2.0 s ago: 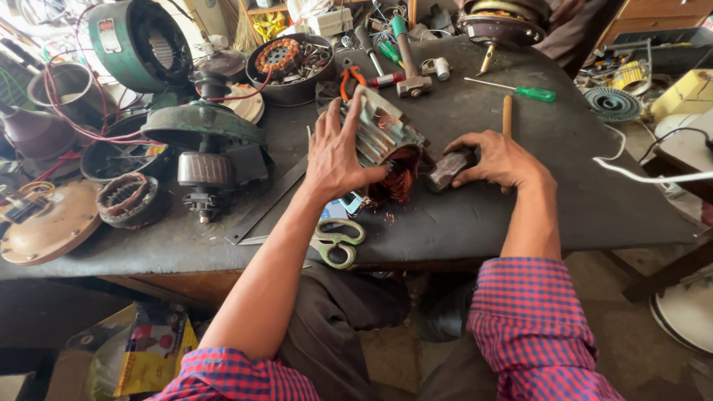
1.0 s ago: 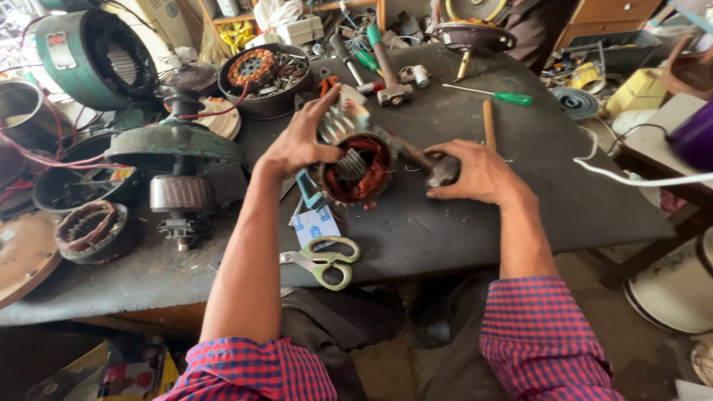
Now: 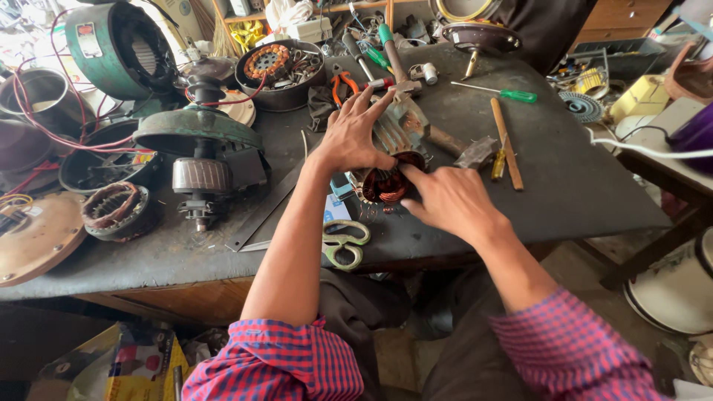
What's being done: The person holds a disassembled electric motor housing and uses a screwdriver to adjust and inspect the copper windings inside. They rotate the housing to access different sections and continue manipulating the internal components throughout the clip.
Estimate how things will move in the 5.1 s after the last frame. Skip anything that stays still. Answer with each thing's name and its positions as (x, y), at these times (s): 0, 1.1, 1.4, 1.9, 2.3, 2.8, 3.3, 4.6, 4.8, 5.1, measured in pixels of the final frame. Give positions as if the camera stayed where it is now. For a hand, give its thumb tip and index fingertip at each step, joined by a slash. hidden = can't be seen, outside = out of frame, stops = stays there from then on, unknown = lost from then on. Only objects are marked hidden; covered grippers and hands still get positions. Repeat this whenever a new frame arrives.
ribbed motor housing with copper windings: (390, 150) (376, 145) stops
left hand: (388, 168)/(392, 88) (422, 232)/(408, 218) (419, 233)/(406, 219) (419, 232)/(407, 221) (419, 231)/(408, 220) (419, 233)/(408, 222) (418, 230)/(411, 218) (375, 216)/(371, 220) (371, 216)/(368, 223) (366, 216)/(372, 230)
right hand: (408, 203)/(410, 168) (414, 178)/(414, 167) (407, 165)/(419, 174) (408, 170)/(421, 169) (419, 176)/(425, 170) (449, 190)/(453, 189) (476, 209)/(473, 208) (388, 202)/(392, 193) stops

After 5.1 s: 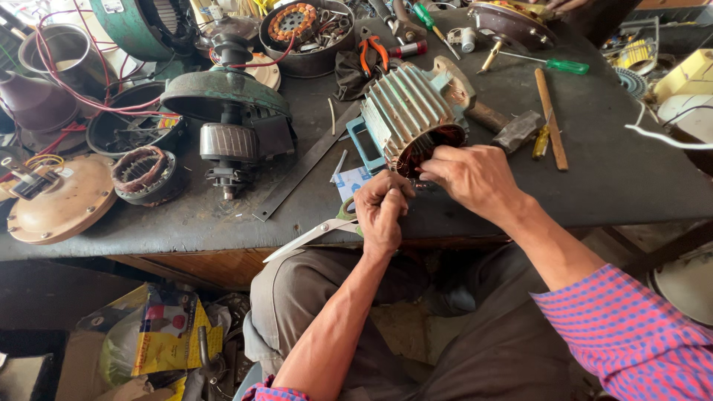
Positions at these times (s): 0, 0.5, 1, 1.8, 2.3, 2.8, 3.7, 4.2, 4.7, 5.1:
green-handled scissors: (334, 224) (334, 224) (336, 216) (315, 184) stops
left hand: (397, 190)/(401, 205) (354, 182)/(378, 205) (318, 187)/(334, 189) (376, 200)/(362, 163) (416, 205)/(419, 157) (415, 201)/(410, 149) (418, 205)/(411, 147) stops
right hand: (423, 179)/(424, 166) (393, 241)/(392, 221) (374, 231)/(359, 211) (422, 185)/(424, 159) (427, 178)/(428, 171) (434, 176)/(439, 174) (430, 184)/(434, 176) (430, 182)/(434, 173) (434, 177)/(434, 171) (440, 173)/(437, 170)

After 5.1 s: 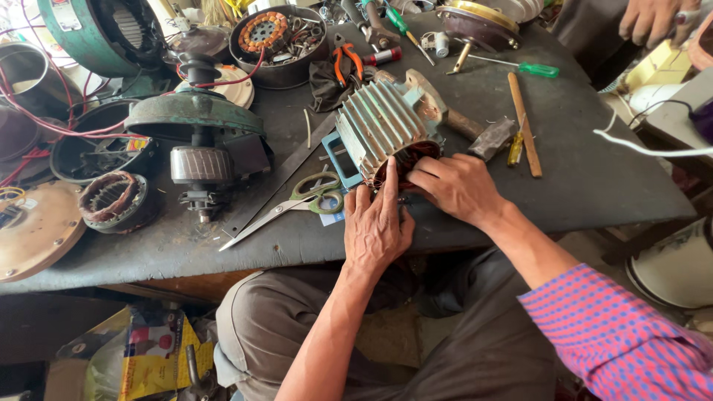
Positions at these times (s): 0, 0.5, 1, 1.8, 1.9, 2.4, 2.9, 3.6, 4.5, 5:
ribbed motor housing with copper windings: (388, 129) (386, 128) (387, 131) (393, 121) (396, 126) (420, 132) (427, 128) (410, 128) (393, 130) (395, 125)
large sledge hammer with wooden handle: (477, 131) (477, 131) (463, 123) (461, 121) (461, 122) (476, 132) (483, 140) (484, 126) stops
left hand: (401, 212)/(386, 157) (380, 201)/(346, 166) (367, 156)/(343, 102) (343, 71)/(328, 34) (351, 68)/(334, 29) (438, 63)/(431, 17) (438, 78)/(436, 4) (401, 88)/(401, 28) (359, 87)/(381, 80) (360, 83)/(379, 70)
right hand: (418, 182)/(415, 178) (440, 154)/(439, 143) (464, 136)/(465, 123) (463, 133)/(457, 123) (463, 133)/(456, 121) (484, 129)/(480, 104) (491, 126)/(486, 104) (479, 152)/(478, 137) (399, 191)/(405, 178) (397, 185)/(405, 167)

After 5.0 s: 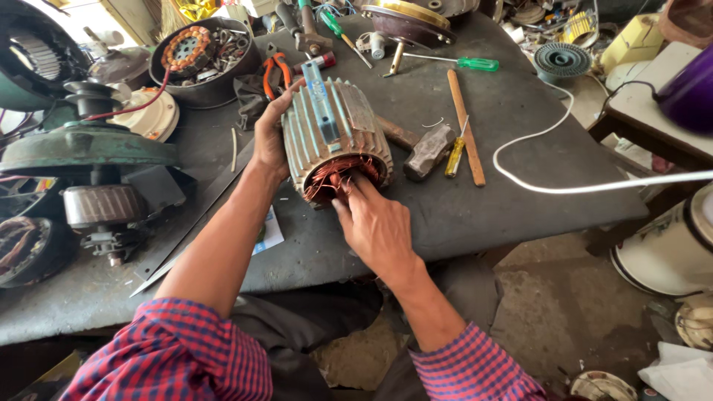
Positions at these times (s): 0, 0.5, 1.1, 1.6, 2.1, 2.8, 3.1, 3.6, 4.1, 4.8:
ribbed motor housing with copper windings: (334, 136) (342, 135) (334, 150) (321, 153) (313, 157) (297, 176) (289, 181) (287, 179) (295, 173) (292, 173)
left hand: (284, 95)/(311, 78) (291, 92)/(300, 73) (274, 126)/(291, 102) (280, 145)/(290, 120) (270, 136)/(280, 129) (254, 154)/(270, 155) (249, 158)/(261, 162) (248, 156)/(264, 158) (254, 147)/(274, 152) (255, 151)/(272, 154)
right hand: (335, 202)/(343, 181) (359, 182)/(369, 162) (374, 175)/(367, 162) (358, 185)/(352, 167) (345, 208)/(345, 192) (340, 238)/(348, 192) (337, 237)/(335, 198) (333, 234)/(327, 213) (333, 228)/(341, 204) (336, 224)/(339, 201)

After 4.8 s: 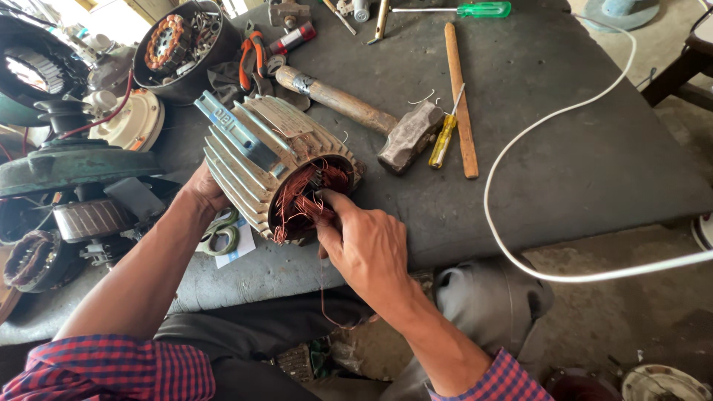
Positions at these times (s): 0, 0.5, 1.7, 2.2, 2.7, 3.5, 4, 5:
ribbed motor housing with copper windings: (278, 165) (279, 166) (284, 165) (285, 166) (285, 166) (285, 164) (293, 162) (319, 141)
left hand: (245, 142)/(266, 142) (243, 142)/(266, 141) (247, 144)/(267, 140) (245, 143)/(268, 139) (247, 135)/(272, 132) (245, 141)/(268, 136) (256, 139)/(273, 134) (284, 126)/(297, 107)
right hand: (317, 222)/(322, 195) (315, 229)/(317, 200) (319, 227)/(316, 215) (319, 232)/(318, 217) (310, 235)/(314, 223) (318, 223)/(321, 207) (331, 216)/(340, 210) (348, 194)/(353, 195)

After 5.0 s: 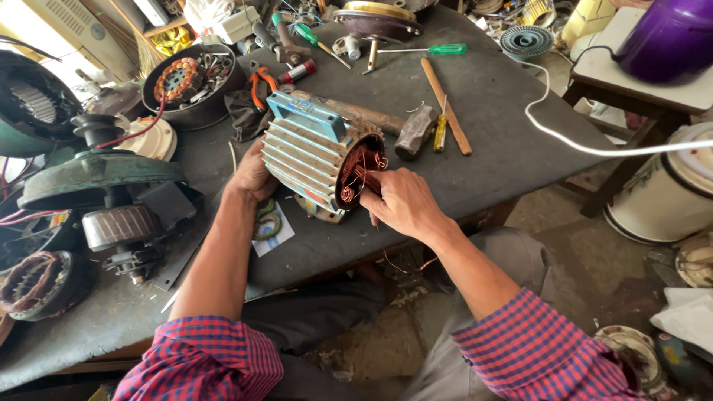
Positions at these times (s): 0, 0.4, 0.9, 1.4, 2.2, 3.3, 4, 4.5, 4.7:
ribbed motor housing with copper windings: (323, 154) (317, 163) (315, 162) (316, 158) (314, 159) (311, 168) (303, 174) (307, 166) (308, 162)
left hand: (286, 147)/(293, 132) (276, 146)/(285, 138) (273, 144)/(287, 140) (279, 146)/(281, 133) (273, 138)/(281, 133) (267, 140)/(276, 133) (260, 155)/(268, 145) (268, 143)/(273, 131) (274, 136)/(273, 118)
right hand: (360, 189)/(361, 192) (363, 195)/(359, 194) (369, 194)/(373, 209) (360, 191)/(358, 175) (351, 190)/(351, 185) (350, 206)/(359, 193) (361, 212)/(361, 205) (354, 187)/(362, 201) (352, 183)/(359, 190)

